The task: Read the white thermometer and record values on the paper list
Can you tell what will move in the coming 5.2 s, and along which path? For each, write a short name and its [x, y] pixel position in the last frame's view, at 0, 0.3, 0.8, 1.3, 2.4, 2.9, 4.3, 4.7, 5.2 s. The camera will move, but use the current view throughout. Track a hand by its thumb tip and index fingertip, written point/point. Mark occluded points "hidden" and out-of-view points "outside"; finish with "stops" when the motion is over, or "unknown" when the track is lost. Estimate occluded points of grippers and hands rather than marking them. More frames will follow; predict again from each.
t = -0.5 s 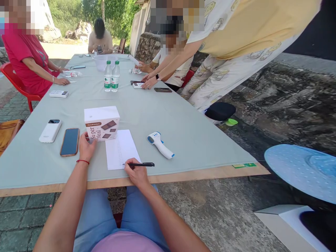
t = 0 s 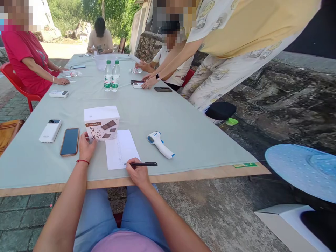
white Super Meal box with chocolate pictures: [102, 124] [102, 124] [101, 124] hidden [104, 128] [105, 129] [107, 130] stops
black pen: [142, 164] [141, 164] [146, 140] [137, 149] stops
white and blue infrared thermometer: [160, 145] [160, 145] [160, 145] [160, 145] [108, 144] [108, 144] [116, 140] stops
right hand: [128, 164]/[127, 166] [128, 164]/[127, 167] [136, 150]/[135, 150] [141, 150]/[143, 148] [103, 149]/[105, 151] [103, 147]/[104, 152] [110, 144]/[110, 149] stops

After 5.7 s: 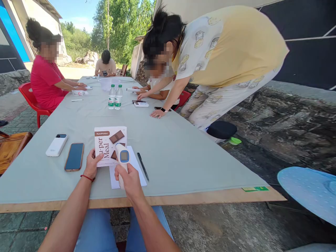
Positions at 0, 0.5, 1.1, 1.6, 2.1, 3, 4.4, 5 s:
white Super Meal box with chocolate pictures: [110, 145] [109, 144] [109, 144] [107, 144] [103, 142] [105, 142] stops
black pen: [143, 167] [143, 167] [143, 167] [143, 167] [143, 167] [139, 168] [136, 194] [136, 192]
white and blue infrared thermometer: [123, 159] [123, 165] [126, 164] [137, 174] [160, 160] [162, 167] stops
left hand: [103, 154]/[100, 149] [102, 153]/[99, 147] [102, 153]/[99, 148] [101, 152]/[98, 147] stops
right hand: [116, 165]/[117, 170] [115, 174]/[116, 177] [117, 173]/[117, 177] [122, 181]/[119, 181] [161, 165]/[164, 159] [150, 173]/[151, 178] [131, 188]/[131, 190] [131, 188]/[131, 191]

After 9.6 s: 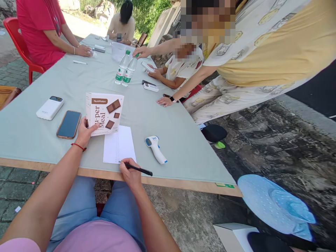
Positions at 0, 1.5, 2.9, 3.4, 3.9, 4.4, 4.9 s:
white Super Meal box with chocolate pictures: [104, 114] [104, 114] [100, 112] [105, 116] [110, 121] [112, 123] [113, 123]
black pen: [137, 169] [145, 170] [145, 145] stops
white and blue infrared thermometer: [155, 149] [155, 149] [151, 143] [154, 136] [122, 133] stops
left hand: [99, 124]/[91, 117] [99, 124]/[91, 117] [93, 119]/[91, 116] [96, 122]/[94, 119] [100, 127]/[98, 122] [101, 129]/[100, 123] [101, 130]/[100, 123]
right hand: [122, 163]/[121, 165] [127, 161]/[126, 163] [149, 147]/[155, 147] [148, 139]/[146, 140] [114, 137]/[113, 141] stops

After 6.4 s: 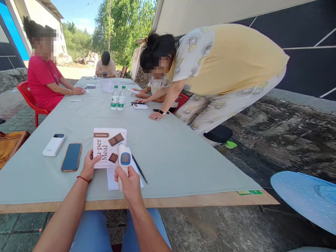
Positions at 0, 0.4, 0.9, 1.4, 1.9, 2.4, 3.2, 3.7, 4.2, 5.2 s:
white Super Meal box with chocolate pictures: [110, 148] [108, 147] [108, 147] [107, 147] [105, 145] [94, 141] stops
black pen: [140, 169] [140, 169] [140, 169] [140, 169] [140, 169] [140, 169] [155, 152] [135, 144] [132, 143] [132, 143]
white and blue infrared thermometer: [124, 161] [125, 163] [129, 163] [131, 162] [154, 164] [162, 165] [171, 173] stops
left hand: [101, 155]/[98, 150] [100, 155]/[97, 149] [99, 154]/[97, 149] [99, 154]/[97, 148] [98, 152]/[94, 148] [92, 149]/[84, 146] [93, 150]/[85, 147] stops
right hand: [117, 167]/[117, 171] [118, 169]/[118, 174] [120, 170]/[120, 175] [123, 169]/[122, 174] [155, 171]/[157, 164] [161, 169]/[162, 164] [145, 159]/[146, 162] [128, 151]/[127, 152] stops

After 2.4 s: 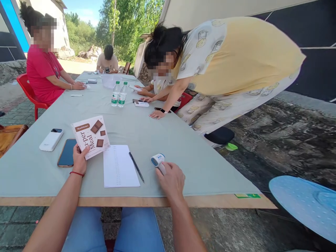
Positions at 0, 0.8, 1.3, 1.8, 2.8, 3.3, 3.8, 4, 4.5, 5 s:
black pen: [136, 167] [151, 150] [131, 139] [128, 137] [127, 137] [126, 136] [126, 138] [126, 137] [127, 137] [129, 136]
white and blue infrared thermometer: [160, 164] [168, 172] stops
right hand: [158, 168]/[160, 163] [143, 157]/[144, 160] [125, 149]/[125, 149] stops

